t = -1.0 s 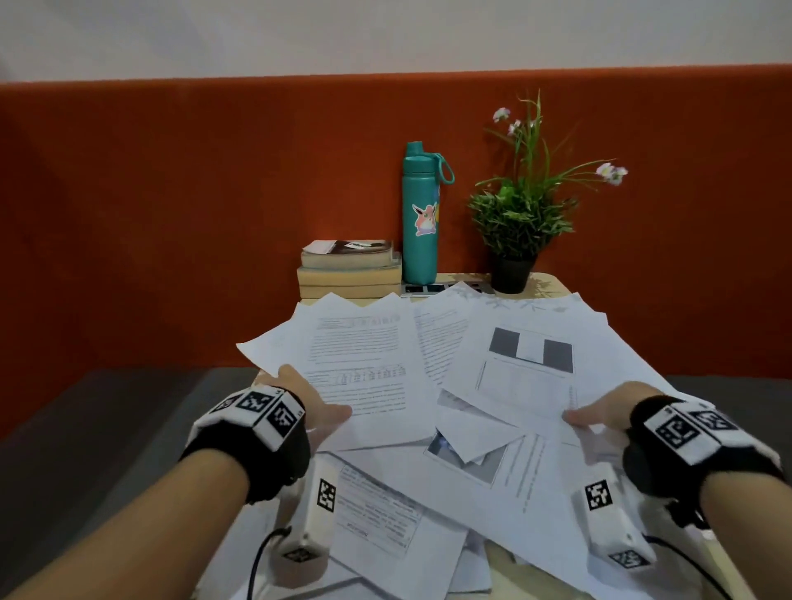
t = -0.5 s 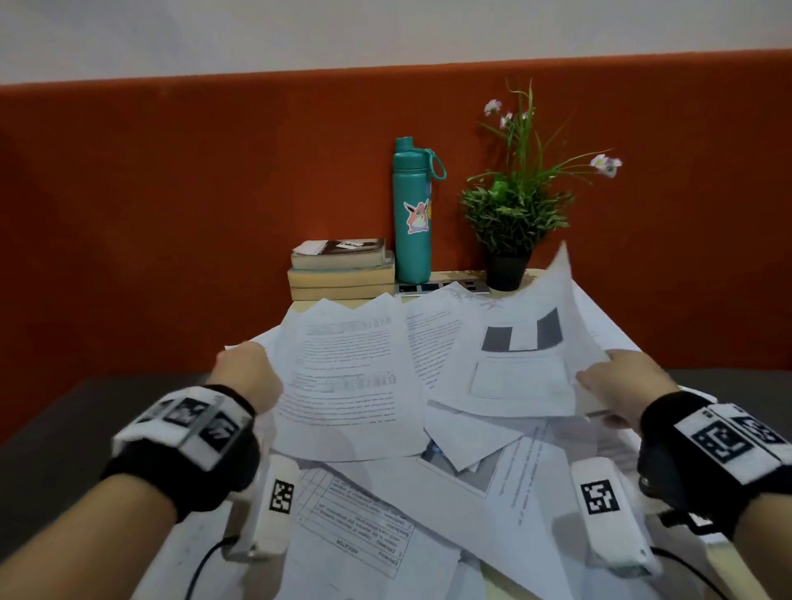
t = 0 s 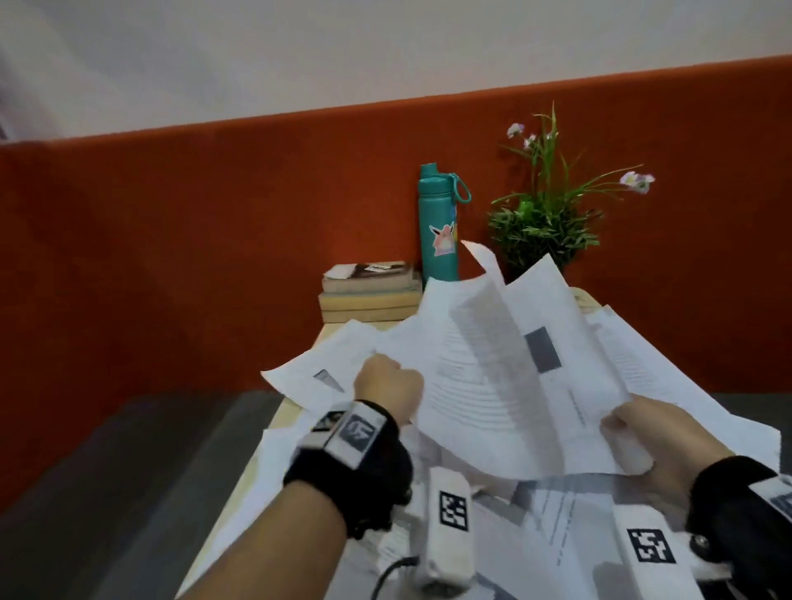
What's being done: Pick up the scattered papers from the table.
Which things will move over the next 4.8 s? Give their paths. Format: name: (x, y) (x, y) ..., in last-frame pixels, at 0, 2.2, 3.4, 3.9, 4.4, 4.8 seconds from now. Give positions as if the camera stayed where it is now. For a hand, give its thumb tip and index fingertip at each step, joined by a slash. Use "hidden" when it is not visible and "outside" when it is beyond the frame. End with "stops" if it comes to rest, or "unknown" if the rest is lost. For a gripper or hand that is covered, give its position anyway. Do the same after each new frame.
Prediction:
printed white paper sheets: (514, 377) hidden (596, 377) (477, 326) (481, 363) (470, 324)
left hand: (400, 379)/(403, 378) (430, 423)/(401, 396) (317, 298)/(322, 297) (368, 312)/(374, 294) (389, 315)/(378, 270) (393, 310)/(399, 285)

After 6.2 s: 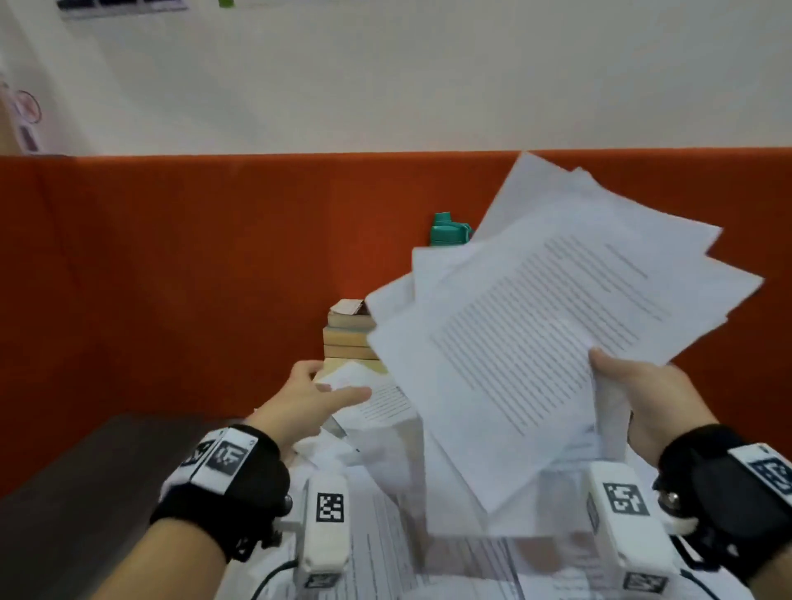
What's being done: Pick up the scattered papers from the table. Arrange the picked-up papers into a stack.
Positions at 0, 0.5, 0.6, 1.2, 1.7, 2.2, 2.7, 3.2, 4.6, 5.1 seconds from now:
printed white paper sheets: (544, 334) (563, 316) (548, 322) (540, 370) (521, 365) (528, 417) (545, 423) (542, 427) (505, 391) (527, 400)
left hand: (376, 388)/(337, 364) (468, 424)/(444, 396) (454, 464)/(431, 414) (264, 249)/(267, 258) (416, 399)/(441, 348) (434, 445)/(417, 414) (359, 416)/(335, 379) (359, 378)/(366, 385) (441, 370)/(428, 361) (332, 541)/(310, 472)
right hand: (576, 348)/(582, 350) (587, 337)/(585, 337) (574, 340)/(579, 338) (583, 366)/(588, 357) (591, 331)/(568, 316) (568, 414)/(567, 392) (590, 432)/(587, 414) (585, 433)/(583, 414) (550, 369)/(538, 348) unknown

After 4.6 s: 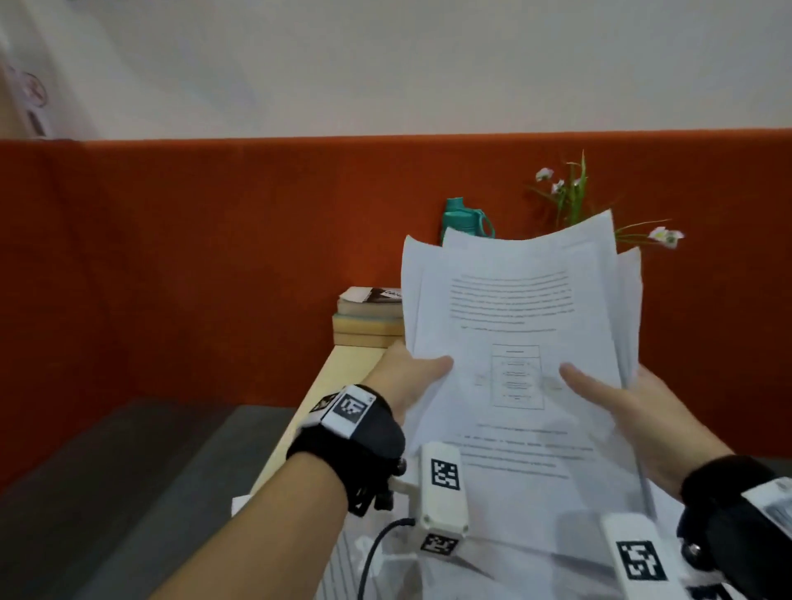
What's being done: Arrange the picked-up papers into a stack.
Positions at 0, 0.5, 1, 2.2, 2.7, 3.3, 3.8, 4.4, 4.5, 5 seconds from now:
printed white paper sheets: (520, 384) (542, 393) (564, 401) (558, 403) (552, 418) (497, 352) (496, 388) (403, 435) (398, 448) (389, 454)
left hand: (454, 361)/(440, 352) (342, 531)/(319, 462) (378, 523)/(365, 481) (338, 468)/(326, 452) (298, 348)/(298, 353) (368, 313)/(362, 304) (422, 364)/(420, 348) (354, 450)/(364, 426) (345, 456)/(360, 448) (339, 458)/(360, 451)

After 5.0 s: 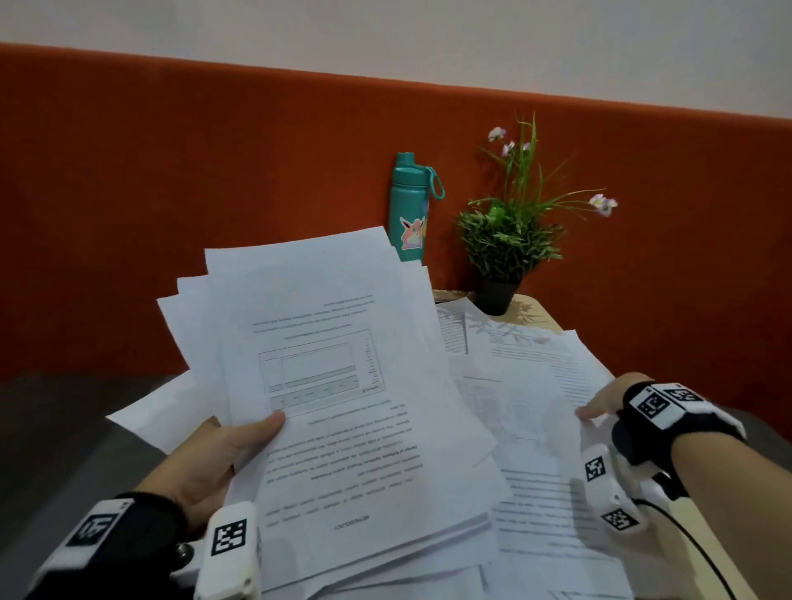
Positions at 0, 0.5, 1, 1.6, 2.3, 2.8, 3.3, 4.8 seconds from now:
printed white paper sheets: (337, 414) (364, 378) (349, 391) (361, 415) (366, 419) (365, 414) (367, 396) (472, 370)
left hand: (283, 422)/(305, 413) (313, 390)/(321, 388) (294, 400)/(305, 377) (312, 429)/(319, 407) (317, 429)/(324, 410) (316, 430)/(321, 409) (324, 391)/(328, 374) (262, 401)/(185, 385)
right hand: (572, 414)/(604, 421) (545, 420)/(580, 426) (571, 408)/(590, 403) (543, 404)/(572, 407) (535, 412)/(551, 414) (519, 395)/(542, 399) (669, 200)/(648, 214) (518, 386)/(511, 357)

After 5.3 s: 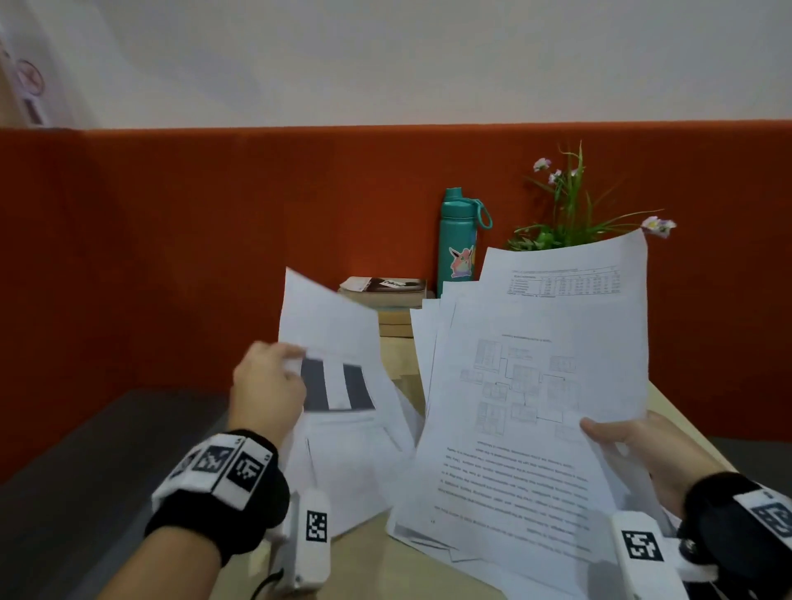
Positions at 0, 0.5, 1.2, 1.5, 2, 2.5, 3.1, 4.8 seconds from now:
printed white paper sheets: (530, 408) (520, 399) (461, 399) (390, 413) (389, 431) (388, 433) (388, 432) (354, 430)
left hand: (279, 372)/(300, 351) (357, 250)/(352, 207) (424, 406)/(426, 393) (350, 424)/(362, 414) (353, 442)/(363, 423) (353, 446)/(360, 420) (352, 442)/(363, 422) (320, 443)/(331, 431)
right hand: (581, 434)/(575, 411) (570, 404)/(562, 392) (544, 384)/(526, 382) (626, 419)/(661, 430) (623, 469)/(683, 497) (629, 468)/(694, 495) (665, 514)/(672, 512) (554, 406)/(594, 421)

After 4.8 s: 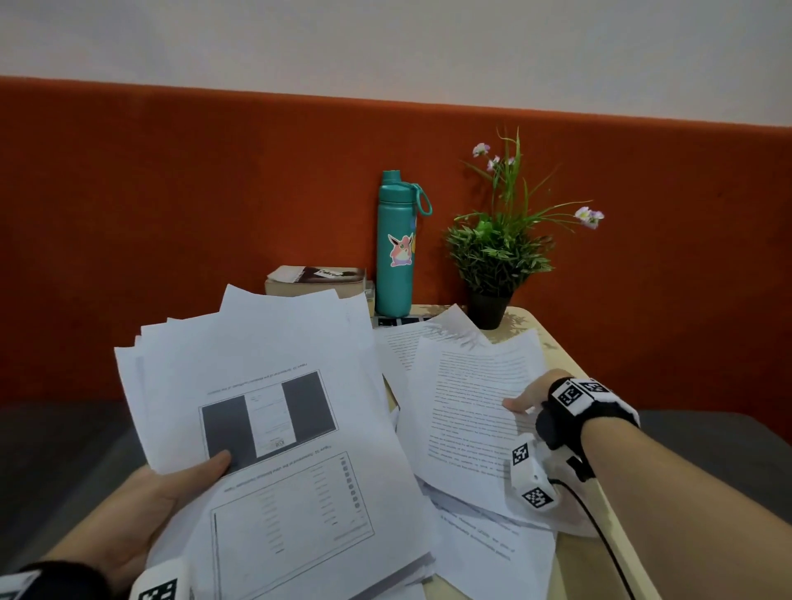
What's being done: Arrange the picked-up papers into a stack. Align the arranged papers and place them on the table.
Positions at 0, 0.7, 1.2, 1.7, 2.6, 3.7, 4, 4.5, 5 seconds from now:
printed white paper sheets: (278, 445) (281, 468) (283, 472) (284, 470) (332, 461) (382, 228) (389, 310) (381, 314) (371, 342)
left hand: (236, 466)/(251, 449) (237, 465)/(252, 448) (238, 470)/(253, 451) (238, 472)/(253, 454) (235, 409)/(274, 424) (325, 239)/(290, 200) (320, 241)/(301, 214) (299, 279)/(295, 243) (327, 329)/(326, 291)
right hand: (494, 397)/(530, 409) (538, 453)/(559, 448) unknown

